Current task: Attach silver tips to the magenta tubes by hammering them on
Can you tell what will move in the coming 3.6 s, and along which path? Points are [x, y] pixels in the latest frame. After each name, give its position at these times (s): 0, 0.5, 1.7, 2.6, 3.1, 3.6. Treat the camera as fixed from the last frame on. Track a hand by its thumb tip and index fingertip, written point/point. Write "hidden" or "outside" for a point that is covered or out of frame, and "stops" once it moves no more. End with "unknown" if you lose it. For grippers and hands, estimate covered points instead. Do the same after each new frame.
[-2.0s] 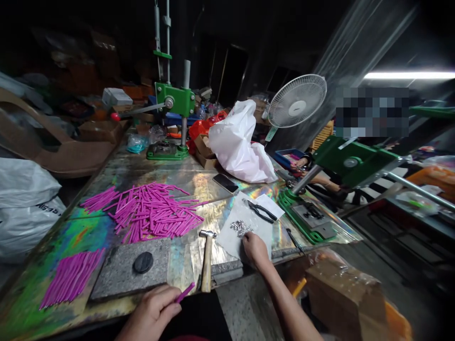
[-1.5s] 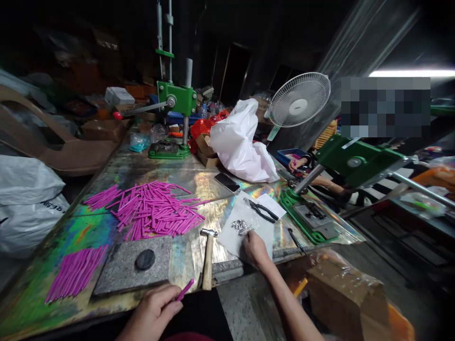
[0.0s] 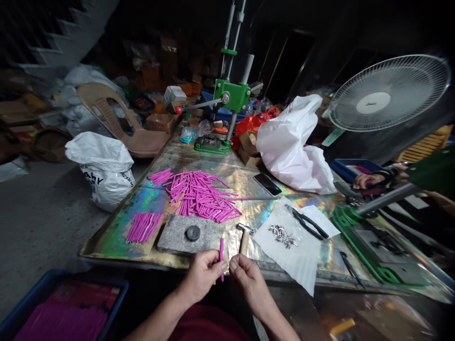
wooden-handled hammer: [245, 242] [245, 242] [245, 242] [244, 247] [252, 246] [234, 229]
magenta tube: [222, 259] [211, 246] [180, 227] [179, 225] [183, 227] [190, 228]
left hand: [228, 262]/[225, 272] [220, 248]/[216, 248] [189, 227]/[187, 230] [184, 227]/[185, 229] [185, 229]/[188, 232] [189, 228]/[192, 237]
right hand: [230, 261]/[236, 275] [228, 262]/[230, 276] [246, 248]/[246, 253] [244, 255]/[249, 244] [249, 251]/[249, 248] [238, 249]/[235, 228]

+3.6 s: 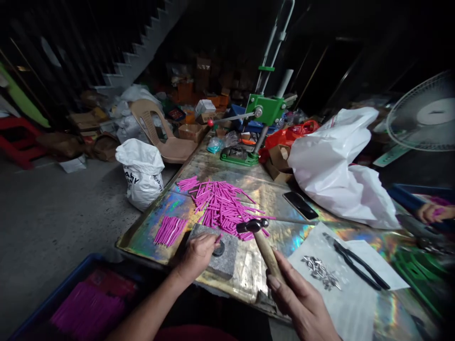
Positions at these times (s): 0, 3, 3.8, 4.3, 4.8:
wooden-handled hammer: [266, 252] hidden [274, 271] stops
left hand: [216, 240]/[218, 250] [188, 220]/[190, 225] [235, 273]/[234, 269] [249, 273]/[245, 273] [253, 278]/[246, 281]

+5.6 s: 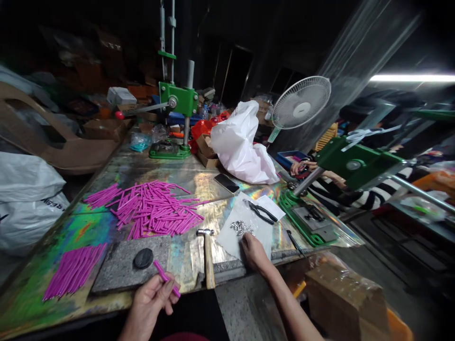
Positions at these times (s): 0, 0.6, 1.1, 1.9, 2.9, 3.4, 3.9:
wooden-handled hammer: [208, 256] [208, 256] [208, 256] [208, 256] [208, 256] [209, 257] [186, 248]
magenta tube: [167, 278] [170, 271] [161, 272] [161, 274] [121, 260] [135, 259] [136, 257]
small silver tip: hidden [208, 262] [181, 286] [179, 287] hidden hidden hidden
left hand: [176, 280]/[176, 284] [179, 270]/[179, 276] [169, 271]/[171, 274] [168, 274]/[171, 276] [128, 260]/[130, 264] [134, 261]/[140, 267] [134, 261]/[142, 269]
right hand: [238, 238]/[240, 242] [209, 263]/[211, 267] [183, 284]/[188, 285] [180, 283]/[186, 277] [205, 268]/[208, 273] [210, 269]/[211, 259] [188, 273]/[186, 250]

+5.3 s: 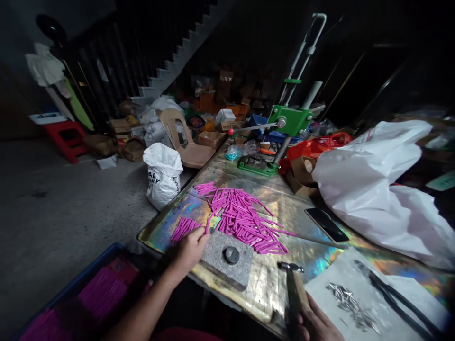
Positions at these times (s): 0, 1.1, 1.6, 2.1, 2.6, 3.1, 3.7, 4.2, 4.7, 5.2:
magenta tube: hidden hidden hidden hidden [256, 272] [267, 297] [259, 286] [263, 275] [259, 273] [259, 275]
left hand: [206, 234]/[206, 242] [224, 221]/[221, 220] unknown

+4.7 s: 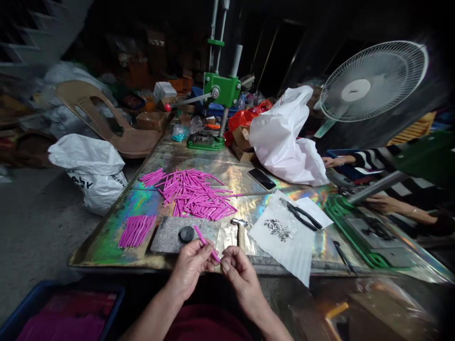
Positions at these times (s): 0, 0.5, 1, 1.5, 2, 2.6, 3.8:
magenta tube: [207, 244] [207, 246] [209, 247] [206, 246] [185, 238] [168, 228] [184, 229]
left hand: [215, 245]/[214, 247] [216, 248]/[215, 250] [218, 250]/[217, 254] [213, 246]/[213, 250] [193, 237]/[192, 240] [177, 227]/[176, 230] [182, 230]/[186, 238]
right hand: [225, 262]/[225, 261] [224, 263]/[226, 262] [225, 262]/[226, 259] [223, 261]/[225, 249] [223, 261]/[221, 252] [229, 264]/[227, 261] [244, 249]/[242, 246]

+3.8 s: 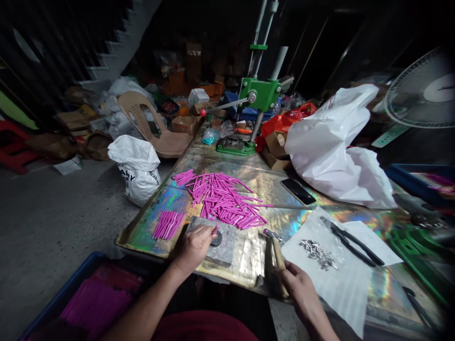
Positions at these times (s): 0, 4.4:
left hand: [213, 232]/[215, 240] [236, 253]/[236, 264]

